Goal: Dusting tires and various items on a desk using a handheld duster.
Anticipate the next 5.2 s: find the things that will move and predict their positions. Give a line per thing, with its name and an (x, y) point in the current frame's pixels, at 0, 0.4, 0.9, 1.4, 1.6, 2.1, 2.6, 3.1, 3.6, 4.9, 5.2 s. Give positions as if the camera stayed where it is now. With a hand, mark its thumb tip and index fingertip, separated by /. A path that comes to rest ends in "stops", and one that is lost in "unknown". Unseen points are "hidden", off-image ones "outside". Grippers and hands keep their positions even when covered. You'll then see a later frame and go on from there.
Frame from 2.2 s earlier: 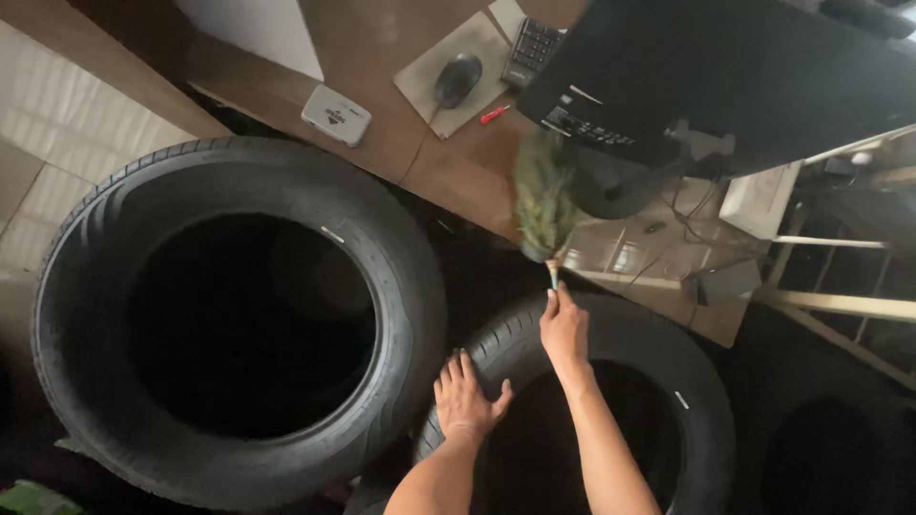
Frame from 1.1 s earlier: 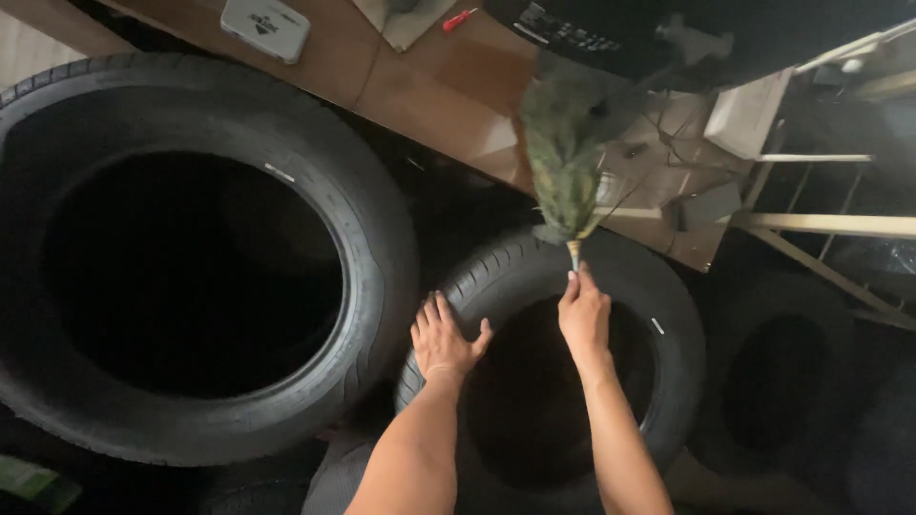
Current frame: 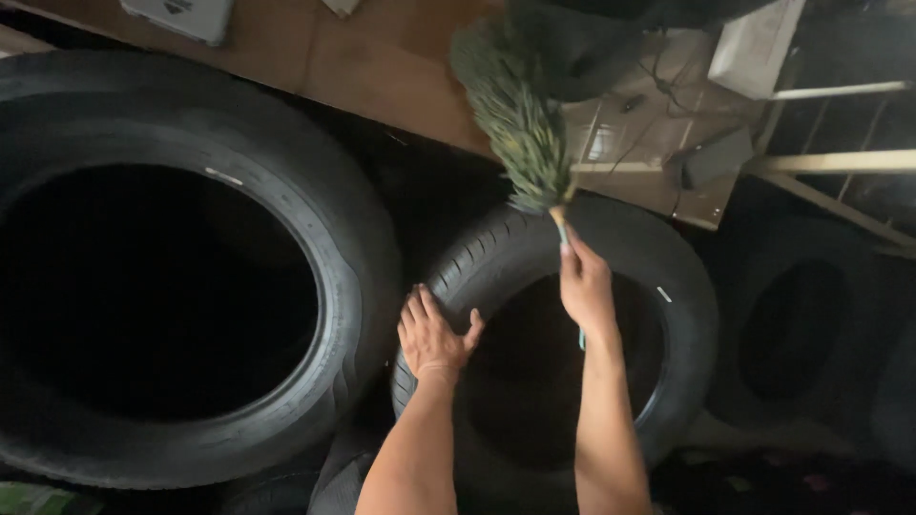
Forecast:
green feather duster: (532, 154) (579, 169) (777, 155) (711, 94) (710, 66) (679, 34) (594, 29) (617, 34) (694, 53) (709, 91) (809, 51)
right hand: (567, 243)/(568, 221) (573, 257)/(573, 240) (716, 244)/(740, 218) (665, 184)/(685, 158) (679, 155)/(701, 131) (657, 116)/(684, 84) (631, 107)/(646, 67) (663, 108)/(672, 69) (706, 136)/(717, 107) (629, 171)/(635, 146) (724, 125)/(717, 104)

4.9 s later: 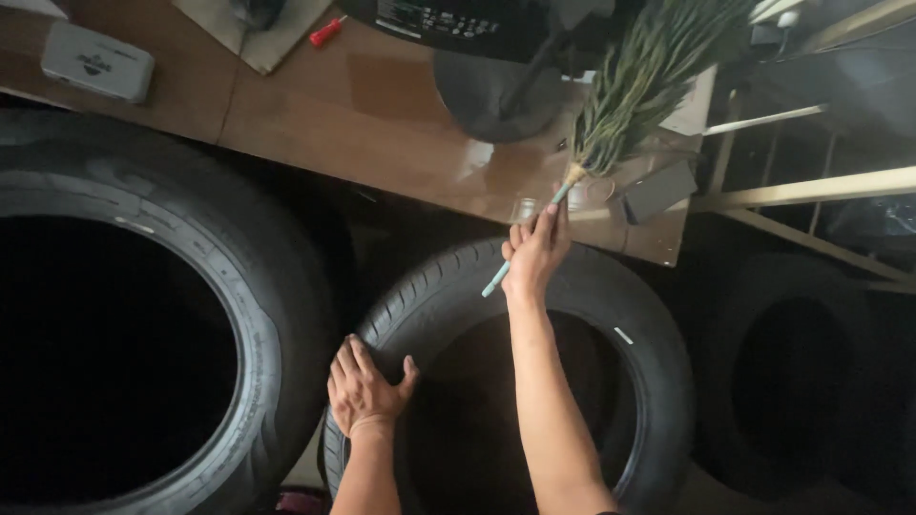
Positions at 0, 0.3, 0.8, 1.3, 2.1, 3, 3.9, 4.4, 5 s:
green feather duster: (615, 114) (697, 65) (576, 113) (630, 139) (587, 159) (701, 134) (690, 161) (634, 239) (591, 210)
right hand: (550, 199)/(557, 175) (631, 144)/(626, 126) (579, 211)/(586, 193) (588, 236)/(587, 223) (562, 254)/(562, 232) (683, 212)/(687, 199) (676, 249)/(679, 237) (630, 348)/(636, 332) (597, 300)/(601, 280)

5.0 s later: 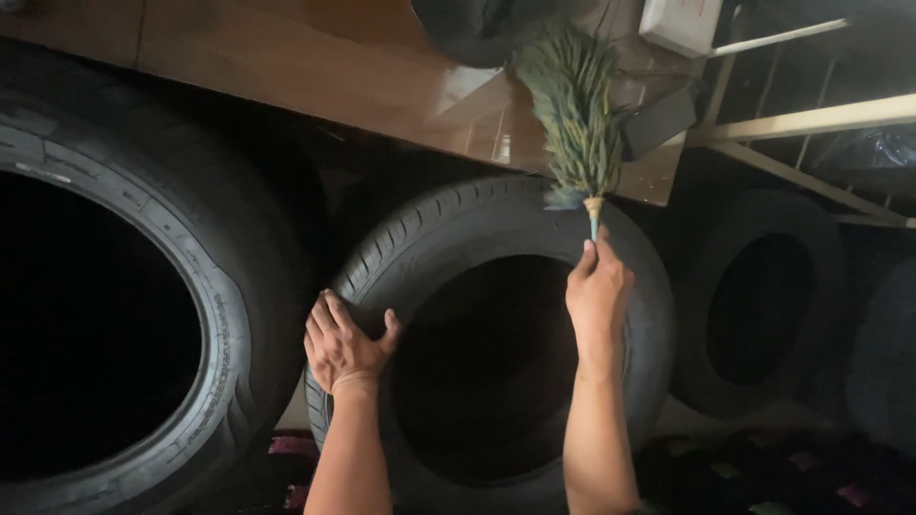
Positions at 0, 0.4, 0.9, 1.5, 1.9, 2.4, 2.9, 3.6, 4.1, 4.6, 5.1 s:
green feather duster: (582, 143) (530, 172) (560, 102) (512, 136) (441, 135) (464, 63) (450, 79) (373, 150) (254, 143) (420, 182) outside
right hand: (586, 244)/(591, 223) (542, 281)/(548, 252) (526, 203)/(526, 189) (511, 252)/(522, 219) (476, 257)/(482, 220) (467, 172)/(471, 144) (466, 186)/(473, 159) (440, 245)/(437, 220) (358, 226)/(350, 197) (456, 293)/(461, 266) (180, 211)/(153, 166)

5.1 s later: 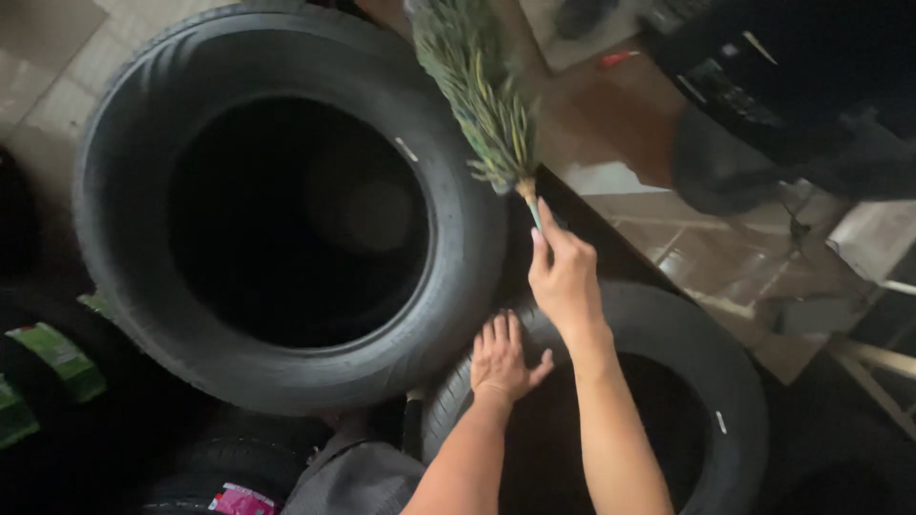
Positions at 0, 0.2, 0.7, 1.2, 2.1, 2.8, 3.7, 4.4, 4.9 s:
green feather duster: (494, 126) (445, 57) (371, 6) (426, 235) (179, 503) outside outside hidden hidden
left hand: (549, 355)/(506, 310) (546, 354)/(505, 311) (541, 353)/(503, 309) (520, 352)/(512, 329) (216, 391)/(206, 365) outside outside outside unknown
right hand: (536, 230)/(539, 198) (494, 156)/(494, 122) (439, 92)/(439, 66) (456, 349)/(464, 317) outside outside outside unknown

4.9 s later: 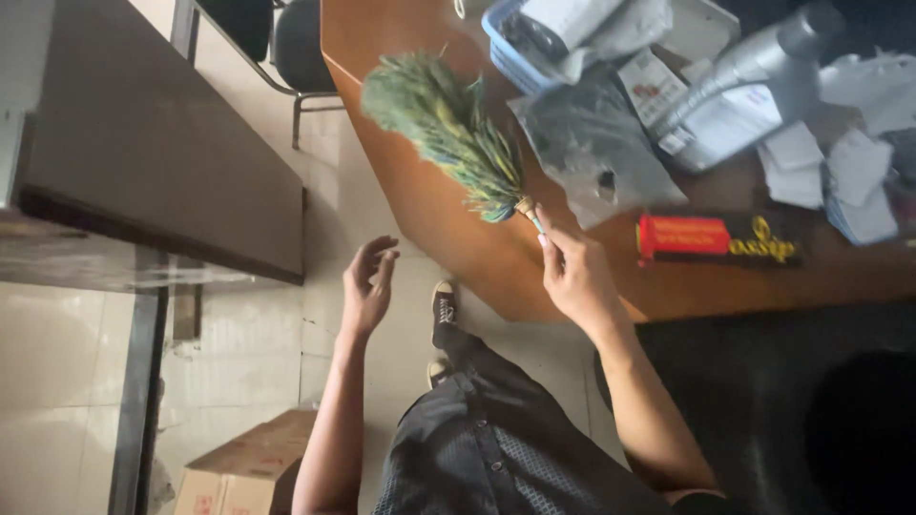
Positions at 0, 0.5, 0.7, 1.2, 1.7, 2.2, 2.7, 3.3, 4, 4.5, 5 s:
green feather duster: (469, 160) (417, 73) (432, 48) (387, 67) (320, 16) outside outside outside outside outside outside
left hand: (391, 253)/(391, 240) (346, 53)/(342, 35) (365, 53)/(361, 28) (301, 26)/(301, 20) outside outside outside outside outside outside outside
right hand: (542, 236)/(535, 205) (482, 158)/(476, 131) (479, 139)/(476, 102) (453, 131)/(450, 110) (338, 82)/(353, 71) outside outside outside outside outside outside

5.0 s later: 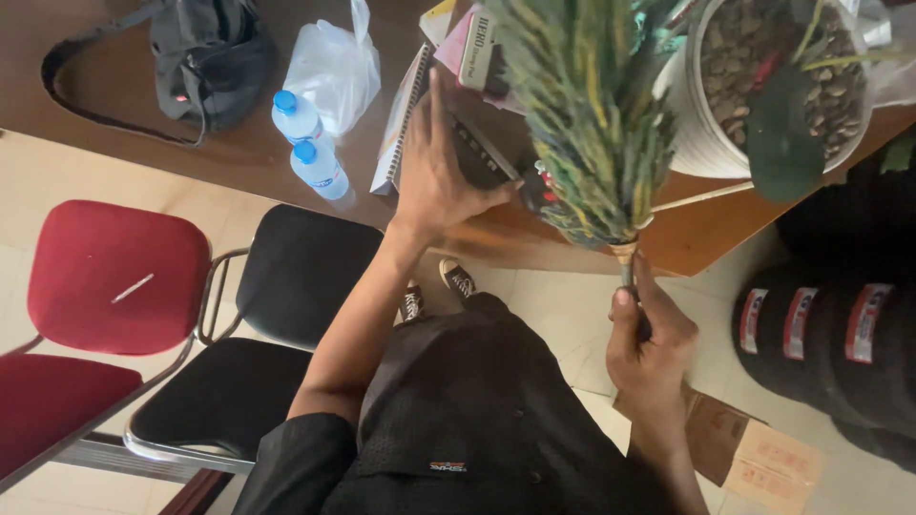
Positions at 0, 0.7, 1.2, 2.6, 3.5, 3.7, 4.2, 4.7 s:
green feather duster: (598, 143) (466, 173) (452, 186) (668, 406) (627, 202) (615, 303) (619, 248) (558, 232)
black desk nameplate sign: (479, 147) (350, 172) (320, 181) (493, 113) (493, 113) (493, 113) (472, 95) (450, 123)
Minnie Mouse figurine: (544, 186) (544, 186) (544, 186) (568, 174) (453, 207) (455, 193) (472, 177) (395, 230)
left hand: (515, 189)/(426, 73) (394, 227)/(260, 126) (373, 262)/(277, 184) (604, 185)/(541, 115) (494, 225)/(494, 134) (480, 216)/(490, 150) (494, 208)/(506, 150) (439, 255)/(428, 182)
right hand: (622, 291)/(638, 256) (545, 304)/(534, 262) (537, 309)/(530, 281) outside/(782, 496) (680, 327)/(680, 302) (733, 403)/(732, 373) (693, 369)/(697, 366) (648, 336)/(642, 307)

